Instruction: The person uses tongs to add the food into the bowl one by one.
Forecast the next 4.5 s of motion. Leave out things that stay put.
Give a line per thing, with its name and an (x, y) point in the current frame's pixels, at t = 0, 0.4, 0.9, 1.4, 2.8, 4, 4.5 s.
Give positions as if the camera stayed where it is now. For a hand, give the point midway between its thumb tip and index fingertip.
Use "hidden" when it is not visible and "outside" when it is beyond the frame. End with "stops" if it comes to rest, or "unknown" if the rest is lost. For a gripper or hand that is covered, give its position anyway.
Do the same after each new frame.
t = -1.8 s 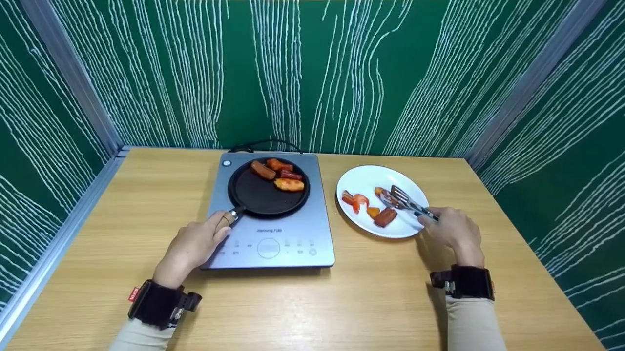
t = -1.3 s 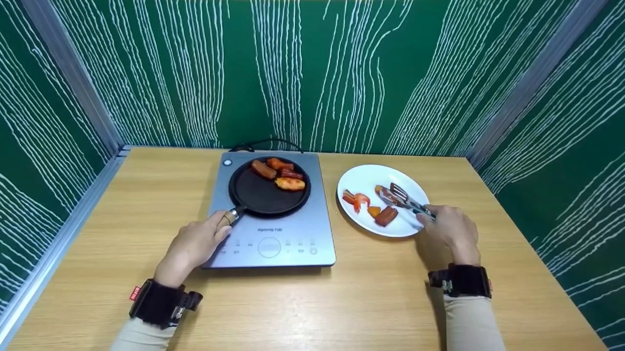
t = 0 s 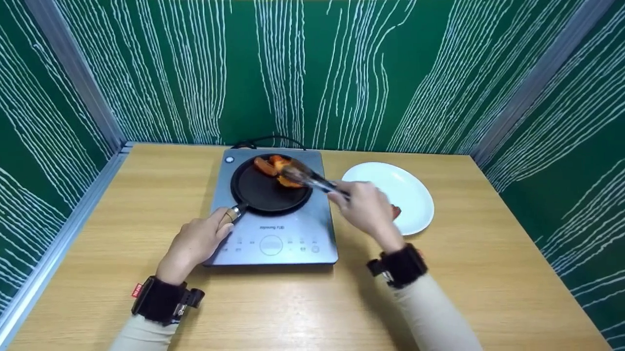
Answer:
metal tongs: (314, 180) (290, 178) (276, 179) (275, 182) (381, 206) (392, 196) (371, 185)
golden chicken wing: (286, 168) (263, 167) (254, 172) stops
shrimp: (365, 199) (365, 199) (365, 199) (365, 199) (365, 199) (372, 184) (343, 166)
right hand: (342, 190) (316, 183) (302, 187) (302, 188) (408, 215) (420, 206) (399, 194)

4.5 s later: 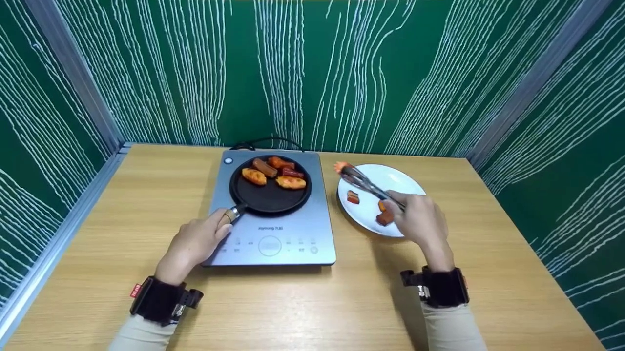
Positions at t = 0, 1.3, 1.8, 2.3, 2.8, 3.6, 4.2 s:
metal tongs: (369, 186) (302, 193) (306, 189) (315, 188) (292, 180) (305, 181) (390, 191)
shrimp: (342, 168) (274, 186) stops
right hand: (397, 195) (332, 196) (336, 192) (348, 193) (323, 187) (334, 187) (417, 199)

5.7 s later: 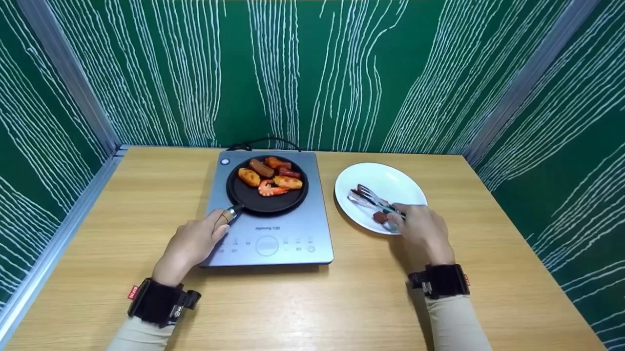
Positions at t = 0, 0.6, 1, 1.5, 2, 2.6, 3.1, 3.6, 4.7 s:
metal tongs: (377, 202) (377, 202) (379, 200) (366, 189) (303, 189) (261, 190) (262, 191) (261, 189) (398, 197)
striped bacon piece: (355, 193) (357, 193) (358, 191) (344, 180) (280, 179) (241, 187) stops
right hand: (402, 208) (404, 208) (406, 206) (395, 198) (335, 201) (291, 196) (292, 199) (294, 196) (425, 211)

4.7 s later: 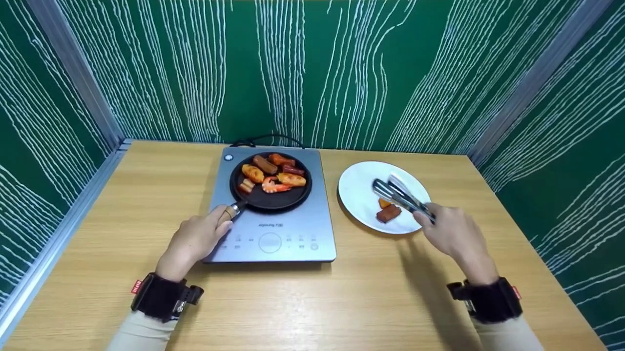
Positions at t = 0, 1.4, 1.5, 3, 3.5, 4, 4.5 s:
metal tongs: (402, 197) (402, 218) (402, 220) (413, 217) (351, 197) (295, 197) (291, 197)
brown meat chunk: (389, 213) (381, 213) (384, 210) (387, 206) (318, 185) (265, 193) (260, 194)
right hand: (430, 211) (430, 237) (429, 238) (443, 230) (386, 211) (328, 202) (318, 197)

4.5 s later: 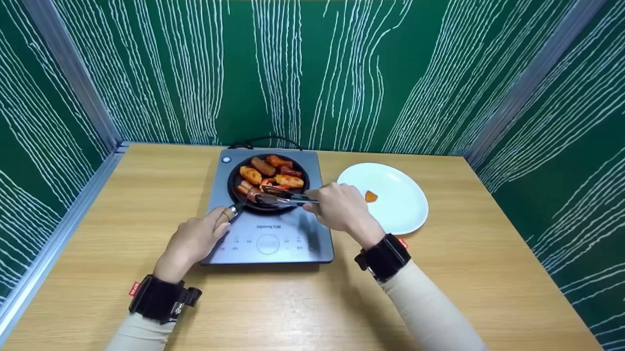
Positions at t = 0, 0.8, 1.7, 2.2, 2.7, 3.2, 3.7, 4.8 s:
metal tongs: (288, 198) (378, 186) (392, 202) (391, 202) (378, 190) (319, 196) (311, 196) (395, 199)
small orange food piece: (371, 196) (371, 196) (376, 194) (374, 193) (356, 180) (297, 190) (290, 195) (286, 197)
right hand: (315, 198) (401, 200) (417, 211) (418, 210) (405, 200) (350, 201) (344, 201) (418, 207)

